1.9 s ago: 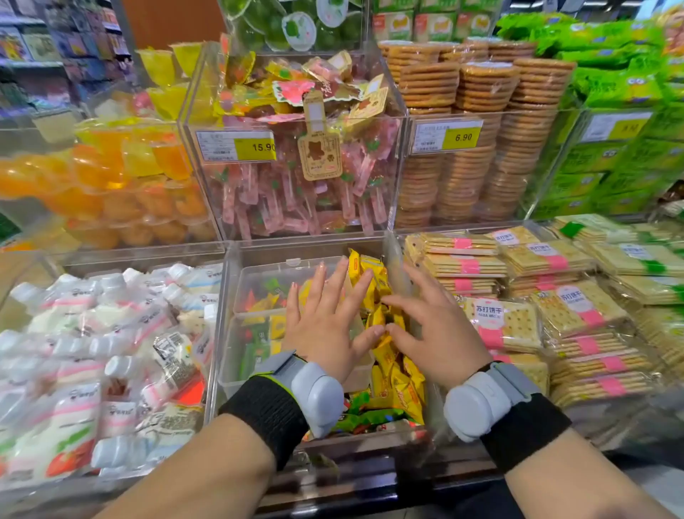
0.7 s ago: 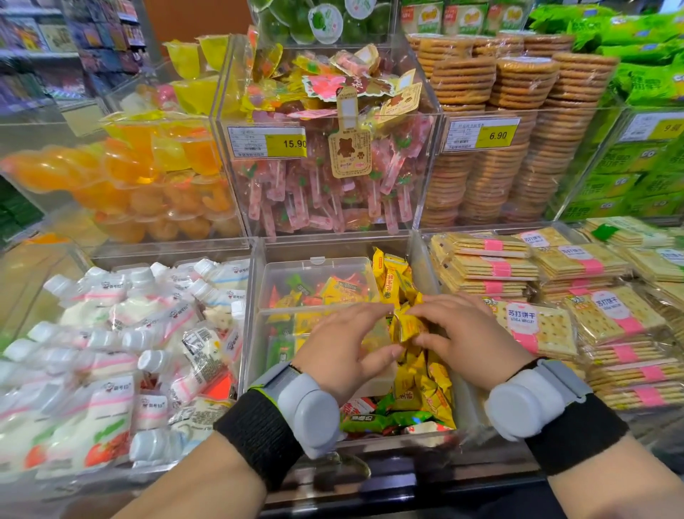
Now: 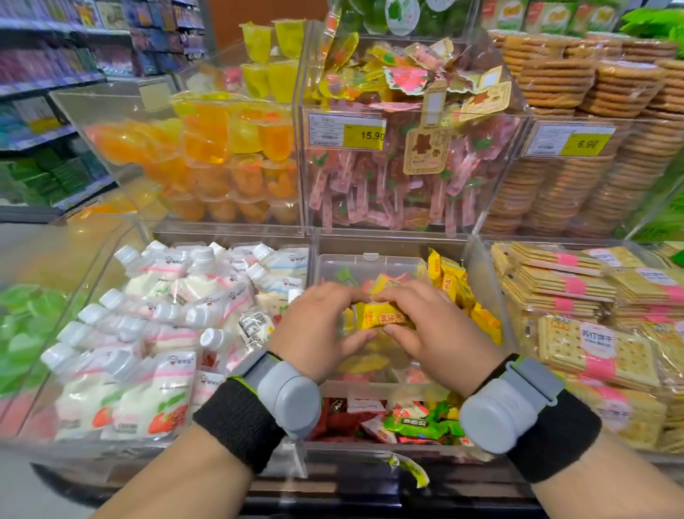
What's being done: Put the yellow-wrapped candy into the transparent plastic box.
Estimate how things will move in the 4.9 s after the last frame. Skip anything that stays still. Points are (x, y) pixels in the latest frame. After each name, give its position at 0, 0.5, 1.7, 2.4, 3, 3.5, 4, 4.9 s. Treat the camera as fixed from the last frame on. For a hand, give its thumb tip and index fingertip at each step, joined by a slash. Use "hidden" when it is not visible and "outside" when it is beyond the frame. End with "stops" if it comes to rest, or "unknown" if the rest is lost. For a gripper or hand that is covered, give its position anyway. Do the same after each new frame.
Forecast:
yellow-wrapped candy: (382, 315) (343, 328) (343, 329) stops
yellow-wrapped candy: hidden hidden hidden hidden hidden (479, 309) (425, 318) (356, 348)
left hand: (377, 331)/(370, 299) (334, 334)/(334, 307) (326, 328)/(323, 336) (388, 324)/(387, 298) (450, 346)/(457, 298) (451, 346)/(461, 288) (410, 334)/(407, 294) (348, 350)/(344, 329)
right hand: (382, 325)/(368, 292) (343, 337)/(348, 317) (361, 348)/(346, 330) (441, 317)/(425, 303) (479, 333)/(466, 313) (501, 307)/(475, 291) (434, 310)/(420, 297) (358, 355)/(348, 334)

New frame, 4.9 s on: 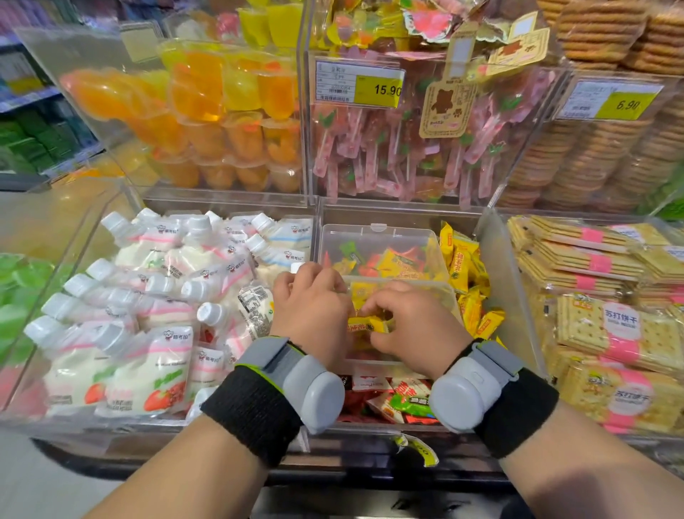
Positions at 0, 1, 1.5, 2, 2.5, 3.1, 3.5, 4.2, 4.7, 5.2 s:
yellow-wrapped candy: (366, 325) (366, 324) (361, 329) (355, 334) stops
yellow-wrapped candy: hidden hidden hidden hidden hidden (515, 317) (439, 298) (362, 337) (359, 351) (357, 352)
left hand: (357, 327)/(353, 306) (358, 321)/(348, 311) (427, 315)/(421, 292) (497, 343)/(493, 326) (508, 376)/(502, 360) (477, 294)/(475, 297) (406, 274)/(409, 283) (349, 302)/(353, 301) (357, 327)/(343, 328) (383, 312)/(374, 313)
right hand: (368, 333)/(357, 311) (374, 332)/(369, 332) (443, 306)/(439, 304) (496, 326)/(497, 327) (507, 314)/(504, 315) (507, 286)/(492, 292) (439, 304)/(433, 289) (369, 336)/(362, 322) (364, 344)/(356, 337) (396, 320)/(387, 321)

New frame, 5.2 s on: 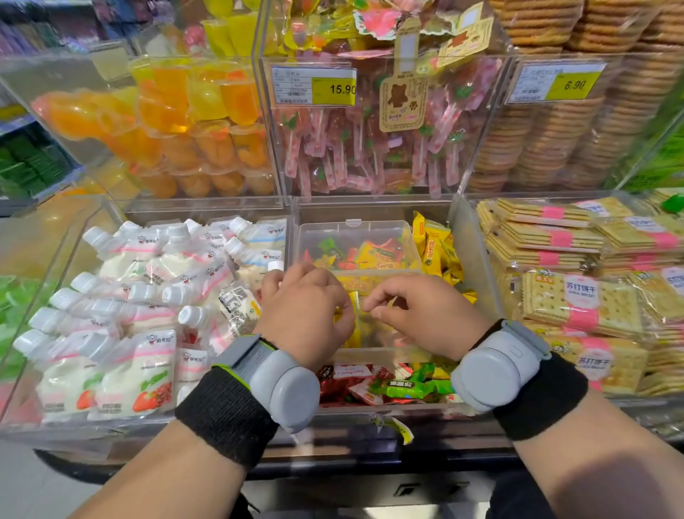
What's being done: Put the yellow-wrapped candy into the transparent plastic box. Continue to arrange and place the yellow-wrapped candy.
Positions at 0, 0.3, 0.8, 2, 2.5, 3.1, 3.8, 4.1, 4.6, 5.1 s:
yellow-wrapped candy: hidden hidden hidden (449, 304) (395, 290) (338, 304) stops
left hand: (356, 301)/(350, 303) (410, 315)/(406, 303) (465, 342)/(458, 316) (447, 295)/(446, 290) (374, 279)/(376, 275) (310, 280)/(320, 276) (309, 303)/(319, 305) (318, 303)/(323, 303) (379, 311)/(381, 292) (456, 334)/(456, 310)
right hand: (371, 308)/(362, 310) (429, 283)/(421, 285) (489, 281)/(477, 280) (458, 287)/(445, 283) (409, 298)/(401, 275) (363, 297)/(356, 290) (352, 313)/(341, 307) (359, 310)/(347, 298) (410, 290)/(395, 282) (475, 280)/(463, 271)

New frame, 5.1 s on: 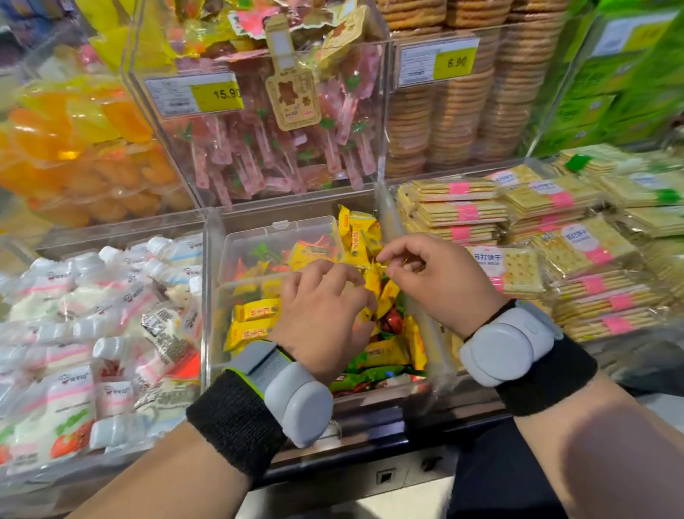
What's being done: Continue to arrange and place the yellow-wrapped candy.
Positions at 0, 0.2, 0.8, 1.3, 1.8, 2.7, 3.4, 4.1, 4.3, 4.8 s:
yellow-wrapped candy: hidden hidden hidden (392, 311) (331, 277) (254, 283) (260, 298) (259, 308) stops
left hand: (376, 321)/(377, 298) (405, 332)/(406, 309) (409, 320)/(404, 313) (384, 283)/(383, 286) (308, 264)/(307, 274) (216, 289)/(220, 278) (223, 297)/(218, 297) (231, 302)/(223, 300) (237, 300)/(228, 296) (285, 298)/(279, 286)
right hand: (389, 266)/(374, 259) (407, 265)/(394, 257) (421, 268)/(407, 259) (397, 258)/(388, 261) (327, 300)/(333, 273) (273, 292)/(274, 271) (282, 297)/(274, 277) (286, 302)/(269, 278) (290, 301)/(273, 278) (332, 283)/(317, 261)

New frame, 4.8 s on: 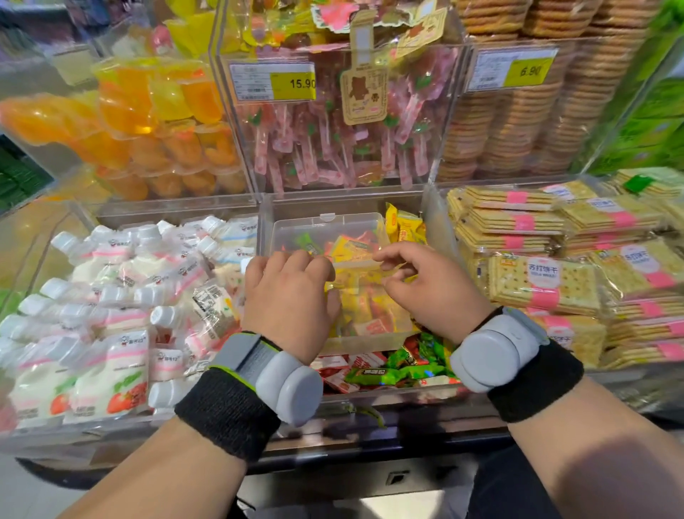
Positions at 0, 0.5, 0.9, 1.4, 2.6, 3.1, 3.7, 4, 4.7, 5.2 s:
yellow-wrapped candy: hidden hidden hidden hidden (437, 298) (381, 291) (332, 289) (311, 301) (303, 317) (308, 318)
left hand: (336, 287)/(330, 276) (420, 308)/(416, 294) (431, 308)/(420, 292) (419, 305)/(411, 298) (425, 290)/(428, 293) (362, 277)/(361, 286) (298, 270)/(300, 279) (274, 278)/(277, 282) (287, 309)/(277, 309) (304, 308)/(298, 292)
right hand: (382, 278)/(369, 255) (455, 267)/(441, 248) (478, 268)/(463, 251) (483, 273)/(465, 255) (449, 287)/(431, 256) (386, 308)/(373, 274) (349, 303)/(341, 276) (330, 312)/(319, 286) (324, 321)/(310, 324) (340, 312)/(327, 312)

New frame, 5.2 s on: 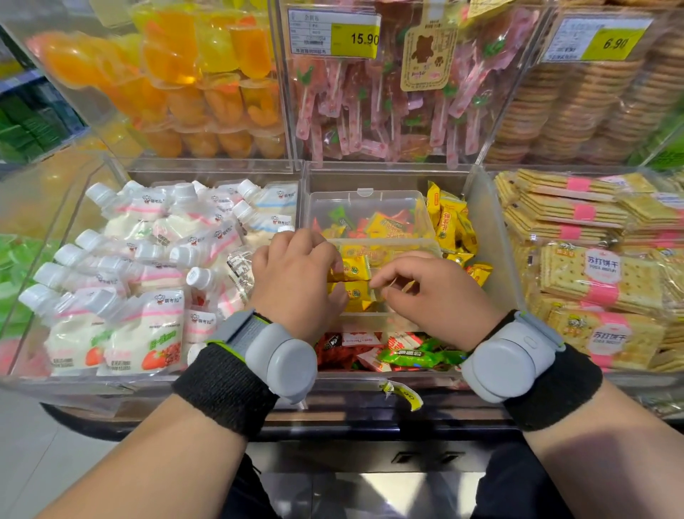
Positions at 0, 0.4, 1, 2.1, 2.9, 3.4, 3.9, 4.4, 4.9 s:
yellow-wrapped candy: hidden hidden hidden hidden (459, 271) (392, 258) (354, 259) (347, 260) (349, 270)
left hand: (344, 282)/(339, 265) (401, 288)/(400, 268) (491, 315)/(491, 290) (518, 319)/(510, 305) (457, 249)/(452, 252) (378, 233)/(370, 236) (325, 235)/(327, 231) (329, 248)/(321, 232) (333, 264)/(329, 262)
right hand: (383, 290)/(369, 287) (442, 274)/(424, 269) (525, 255)/(511, 248) (543, 264)/(527, 256) (469, 257)/(455, 248) (407, 260)/(400, 250) (371, 254)/(370, 246) (366, 258)/(379, 244) (364, 275)/(361, 265)

